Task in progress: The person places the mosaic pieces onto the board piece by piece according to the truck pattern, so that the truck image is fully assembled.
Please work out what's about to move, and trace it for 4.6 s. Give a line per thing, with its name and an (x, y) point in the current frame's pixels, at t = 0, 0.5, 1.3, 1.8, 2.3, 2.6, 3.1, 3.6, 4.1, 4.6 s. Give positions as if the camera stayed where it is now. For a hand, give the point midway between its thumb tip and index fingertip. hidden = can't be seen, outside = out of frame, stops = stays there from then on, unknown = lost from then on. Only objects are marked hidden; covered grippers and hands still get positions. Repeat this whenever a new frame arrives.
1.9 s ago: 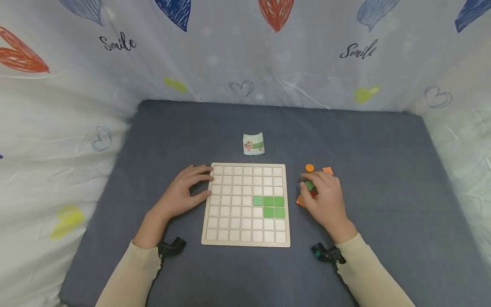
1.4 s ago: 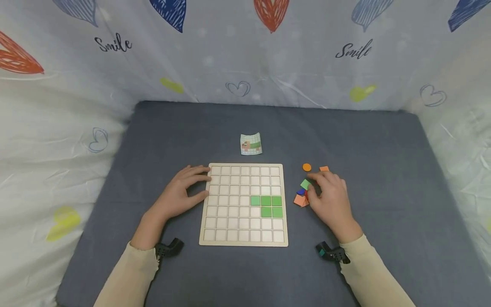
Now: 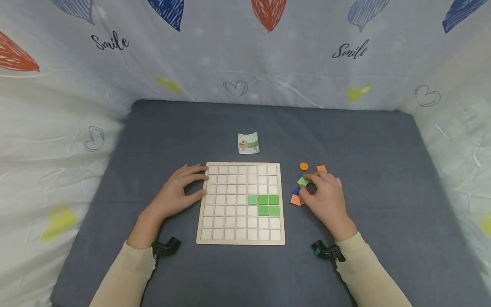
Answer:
light green square tile: (302, 182) (302, 180) (275, 189) (250, 197) (242, 199) stops
right hand: (302, 183) (301, 181) (273, 190) (248, 198) (240, 201) (239, 201) (239, 200) (240, 199) (250, 196) (275, 196)

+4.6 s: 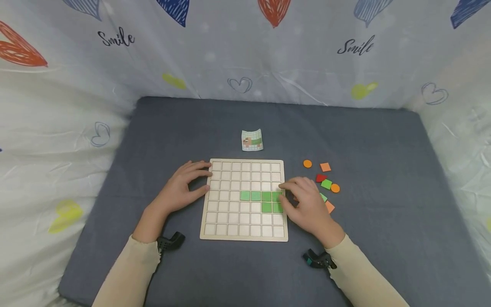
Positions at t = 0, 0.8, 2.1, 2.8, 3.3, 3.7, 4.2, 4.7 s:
light green square tile: (323, 198) (323, 198) (322, 198) (321, 194) (311, 194) (295, 195) (275, 200) (259, 203)
right hand: (278, 193) (311, 199) (321, 200) (321, 196) (310, 196) (295, 197) (273, 202) (258, 205)

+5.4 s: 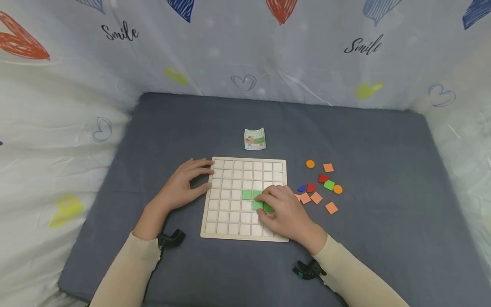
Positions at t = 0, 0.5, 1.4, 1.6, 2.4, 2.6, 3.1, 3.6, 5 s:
right hand: (256, 206) (255, 206) (256, 207) (256, 206) (275, 192) (288, 185) (323, 178) (329, 177) (329, 182)

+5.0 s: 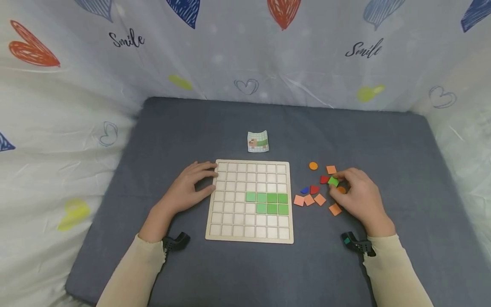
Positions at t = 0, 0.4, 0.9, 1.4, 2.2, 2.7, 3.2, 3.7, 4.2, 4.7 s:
bright green square tile: (333, 182) (329, 182) (312, 179) (286, 186) (251, 207) stops
right hand: (332, 184) (327, 184) (309, 182) (283, 188) (248, 209) (246, 209) (246, 210) (255, 205) (286, 195) (298, 201)

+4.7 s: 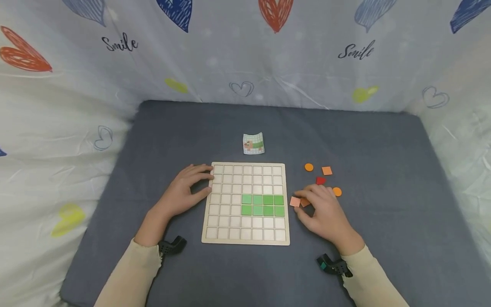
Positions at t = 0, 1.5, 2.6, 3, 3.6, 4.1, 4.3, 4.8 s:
salmon orange square tile: (295, 201) (294, 197) (248, 206) (236, 210) stops
right hand: (294, 202) (293, 200) (247, 207) (234, 211) (233, 212) (233, 212) (234, 211) (238, 209)

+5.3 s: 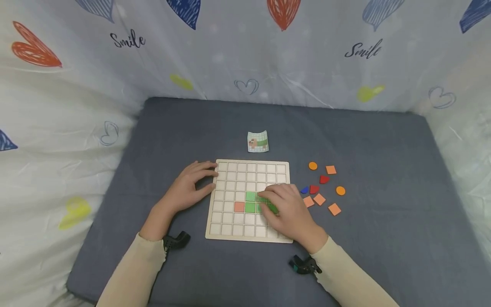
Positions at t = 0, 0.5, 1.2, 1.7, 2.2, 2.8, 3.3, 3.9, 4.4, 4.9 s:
salmon orange square tile: (308, 201) (308, 201) (308, 201) (307, 203) (308, 203) (300, 200) (272, 201) (244, 197) (240, 196) (240, 196)
right hand: (258, 201) (290, 200) (305, 203) (306, 204) (305, 204) (298, 202) (269, 202) (241, 199) (236, 197) (237, 196)

